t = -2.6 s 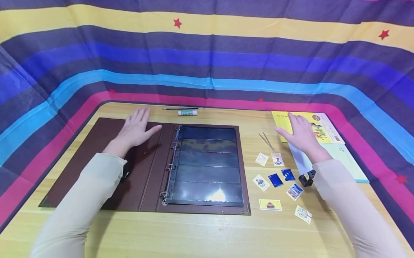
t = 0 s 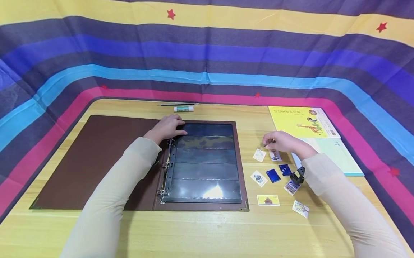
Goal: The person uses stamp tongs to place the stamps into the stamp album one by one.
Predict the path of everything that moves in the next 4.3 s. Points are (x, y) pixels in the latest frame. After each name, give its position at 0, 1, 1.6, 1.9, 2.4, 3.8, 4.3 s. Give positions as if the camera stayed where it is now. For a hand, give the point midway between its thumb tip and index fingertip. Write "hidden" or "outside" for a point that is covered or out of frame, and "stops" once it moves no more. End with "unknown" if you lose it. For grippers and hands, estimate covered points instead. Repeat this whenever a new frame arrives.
metal stamp tongs: (266, 145) (264, 132) (244, 117) (235, 113) (224, 112) (207, 113) (205, 121)
pale cream stamp: (259, 155) (253, 144) (232, 126) (223, 123) (213, 119) (196, 117) (193, 128)
right hand: (266, 147) (265, 133) (246, 118) (235, 114) (225, 112) (208, 114) (205, 122)

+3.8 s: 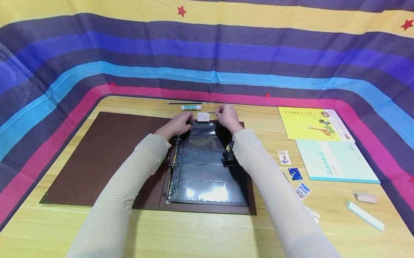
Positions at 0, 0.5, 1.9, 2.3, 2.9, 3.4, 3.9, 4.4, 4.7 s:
metal stamp tongs: (215, 113) (212, 121) (209, 124) (220, 111) (283, 139) (295, 149) (295, 150) (294, 135) (272, 116)
pale cream stamp: (203, 117) (201, 127) stops
pinkish stamp with a figure: (284, 158) (284, 158) (284, 158) (284, 158) (284, 158) (284, 158) (284, 158) (280, 141) (257, 123)
right hand: (216, 114) (212, 122) (210, 122) (222, 111) (283, 139) (298, 151) (299, 152) (299, 135) (275, 116)

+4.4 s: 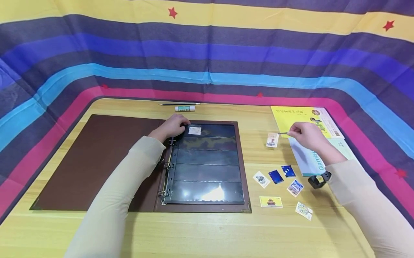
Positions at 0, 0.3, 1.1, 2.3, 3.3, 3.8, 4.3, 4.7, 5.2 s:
metal stamp tongs: (286, 133) (264, 115) (221, 112) (227, 115) (267, 168) (267, 166) (252, 121) (236, 112) (232, 121)
pinkish stamp with a figure: (272, 140) (249, 122) (210, 118) (209, 131) stops
white stamp with dark picture: (261, 179) (261, 179) (261, 179) (261, 179) (261, 179) (262, 178) (241, 129) (225, 117) (222, 126)
right hand: (290, 134) (267, 115) (223, 112) (229, 115) (270, 171) (271, 167) (258, 121) (240, 112) (235, 119)

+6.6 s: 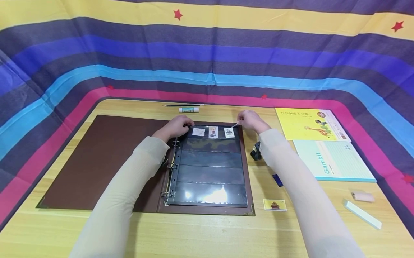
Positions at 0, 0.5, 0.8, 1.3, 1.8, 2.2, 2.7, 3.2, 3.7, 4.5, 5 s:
metal stamp tongs: (235, 125) (235, 125) (237, 125) (244, 116) (269, 143) (290, 157) (302, 168) (303, 168) (303, 167) (236, 124) (211, 124)
blue stamp with white marks: (293, 174) (293, 174) (293, 174) (293, 174) (293, 174) (293, 174) (293, 174) (293, 174) (293, 173) (224, 132) (202, 131)
left hand: (189, 126) (189, 126) (189, 126) (189, 131) (190, 141) (190, 141) (190, 141) (189, 142) (189, 141) (187, 138) (187, 138)
right hand: (238, 122) (237, 121) (239, 122) (246, 116) (272, 143) (293, 160) (307, 168) (309, 169) (309, 168) (240, 123) (211, 123)

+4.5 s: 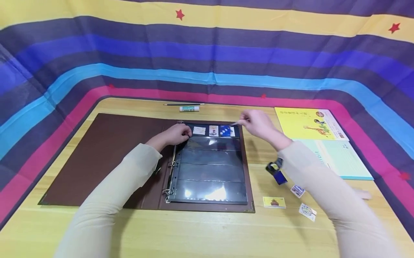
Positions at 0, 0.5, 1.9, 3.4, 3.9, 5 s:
metal stamp tongs: (236, 123) (211, 123) (212, 130) (287, 170) (284, 156) (219, 127)
blue stamp with white marks: (224, 131) (202, 130) (193, 143) stops
dark blue stamp: (280, 178) (280, 178) (280, 178) (280, 178) (275, 165) (210, 132)
right hand: (240, 122) (211, 122) (213, 128) (292, 172) (289, 157) (221, 128)

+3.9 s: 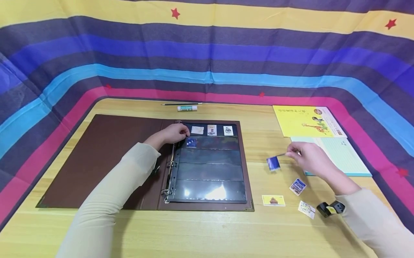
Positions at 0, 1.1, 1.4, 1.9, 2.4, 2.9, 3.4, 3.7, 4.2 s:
metal stamp tongs: (283, 154) (217, 126) (216, 135) (218, 136) (217, 133) (221, 130) (268, 169) (283, 188) (287, 193)
dark blue stamp: (273, 163) (208, 132) (207, 142) stops
right hand: (288, 155) (219, 127) (218, 134) (221, 135) (218, 133) (223, 129) (270, 172) (287, 192) (292, 197)

